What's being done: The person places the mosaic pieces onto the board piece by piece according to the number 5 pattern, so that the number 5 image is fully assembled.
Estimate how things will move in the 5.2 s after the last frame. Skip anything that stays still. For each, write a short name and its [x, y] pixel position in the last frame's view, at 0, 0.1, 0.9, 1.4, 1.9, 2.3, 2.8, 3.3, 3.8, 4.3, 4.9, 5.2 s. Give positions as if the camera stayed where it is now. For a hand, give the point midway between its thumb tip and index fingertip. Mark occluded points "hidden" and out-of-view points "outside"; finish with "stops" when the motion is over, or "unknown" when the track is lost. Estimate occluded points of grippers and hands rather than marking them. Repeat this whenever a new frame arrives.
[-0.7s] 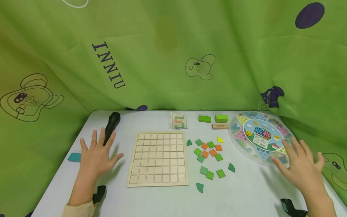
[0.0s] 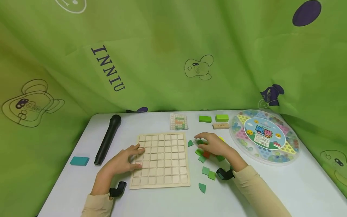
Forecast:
dark green quarter-circle tile: [190, 143] [190, 143] [164, 141] [154, 144] stops
orange square tile: [205, 146] [205, 146] [205, 146] [205, 146] [205, 146] [205, 147] [205, 147] [202, 144] [167, 146] [154, 150] stops
right hand: [197, 142] [193, 143] [163, 142] [152, 146] [159, 143] [194, 144] [205, 147] [201, 145] [166, 146] [152, 151] [155, 149] [172, 147]

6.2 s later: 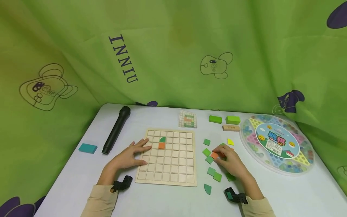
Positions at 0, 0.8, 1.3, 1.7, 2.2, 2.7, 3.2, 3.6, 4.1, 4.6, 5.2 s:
orange square tile: [214, 156] [190, 147] [164, 149] [160, 152] stops
orange square tile: [222, 155] [222, 155] [222, 155] [222, 155] [222, 155] [222, 155] [222, 155] [220, 155] [205, 149] [175, 146] [168, 153]
right hand: [214, 157] [189, 148] [162, 150] [159, 154] [168, 150] [209, 152] [221, 156] [221, 157] [205, 151] [174, 147] [166, 155]

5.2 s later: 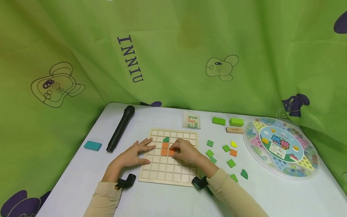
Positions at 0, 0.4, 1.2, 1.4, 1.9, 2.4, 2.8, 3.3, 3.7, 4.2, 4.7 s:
orange square tile: [234, 153] [234, 153] [234, 152] [234, 152] [233, 151] [212, 151] [183, 152] [179, 153] stops
dark green square tile: [210, 143] [210, 143] [210, 143] [210, 143] [210, 143] [210, 143] [210, 143] [210, 143] [210, 143] [210, 143] [187, 138]
right hand: [170, 154] [179, 151] [235, 152] [235, 153] [234, 151] [212, 153] [183, 153] [178, 154] [195, 145] [210, 144] [186, 139]

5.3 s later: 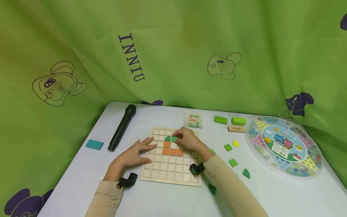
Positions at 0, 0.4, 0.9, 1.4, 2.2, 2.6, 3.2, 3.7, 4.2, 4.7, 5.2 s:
light green square tile: [212, 152] [212, 152] [212, 152] [210, 149] [182, 139] stops
dark green square tile: [214, 160] [214, 160] [214, 160] [214, 160] [214, 160] [214, 160] [214, 160] [209, 154] [190, 140] [188, 140] [188, 140]
right hand: [173, 140] [181, 138] [210, 148] [211, 150] [182, 140] [182, 140] [212, 156] [209, 156] [190, 141] [188, 141] [207, 137]

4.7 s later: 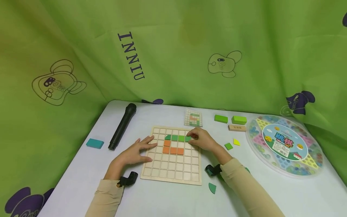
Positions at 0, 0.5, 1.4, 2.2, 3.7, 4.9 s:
yellow quarter-circle tile: [236, 142] [236, 142] [235, 141] [188, 151] stops
light green square tile: [229, 146] [229, 146] [229, 146] [229, 146] [229, 145] [188, 159]
right hand: [188, 140] [208, 136] [234, 142] [188, 151] [229, 147] [186, 161]

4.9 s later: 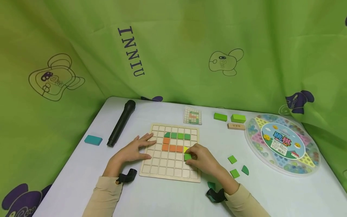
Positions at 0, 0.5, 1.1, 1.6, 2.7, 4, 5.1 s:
light green square tile: [232, 159] [232, 159] [232, 159] [232, 159] [224, 157] [187, 164] [187, 164]
right hand: [185, 159] [185, 160] [187, 158] [197, 155] [223, 159] [190, 164] [210, 188]

